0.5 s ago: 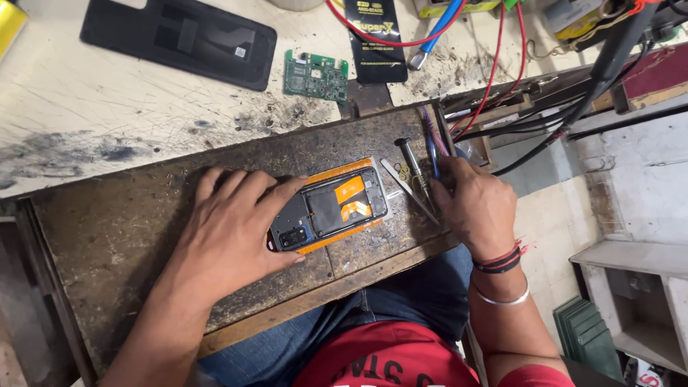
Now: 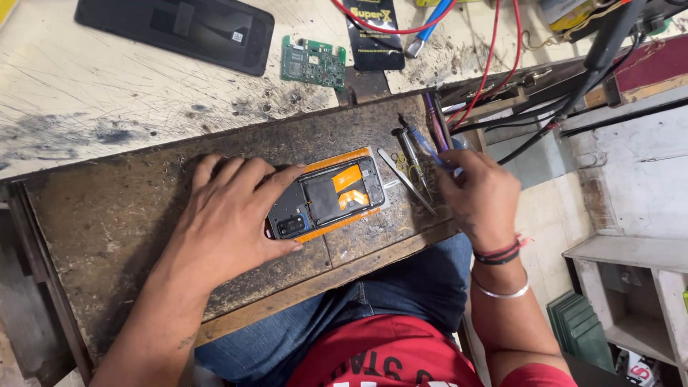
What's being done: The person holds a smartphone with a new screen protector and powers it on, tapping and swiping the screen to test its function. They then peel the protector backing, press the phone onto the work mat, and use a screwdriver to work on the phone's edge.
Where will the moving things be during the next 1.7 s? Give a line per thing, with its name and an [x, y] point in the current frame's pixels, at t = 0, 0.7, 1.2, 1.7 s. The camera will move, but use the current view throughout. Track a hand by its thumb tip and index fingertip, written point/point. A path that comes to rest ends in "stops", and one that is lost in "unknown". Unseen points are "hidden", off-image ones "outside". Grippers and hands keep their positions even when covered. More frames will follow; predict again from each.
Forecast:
blue screwdriver: [431, 151] [414, 148] stops
silver screwdriver with black cap: [412, 157] [450, 152] [485, 146] [254, 186]
left hand: [294, 253]/[295, 167] [296, 254]/[296, 169] [140, 151]/[140, 142] [66, 136]/[65, 127]
right hand: [441, 166]/[447, 157] [434, 161]/[439, 153] [473, 146]/[477, 141] [255, 193]/[264, 180]

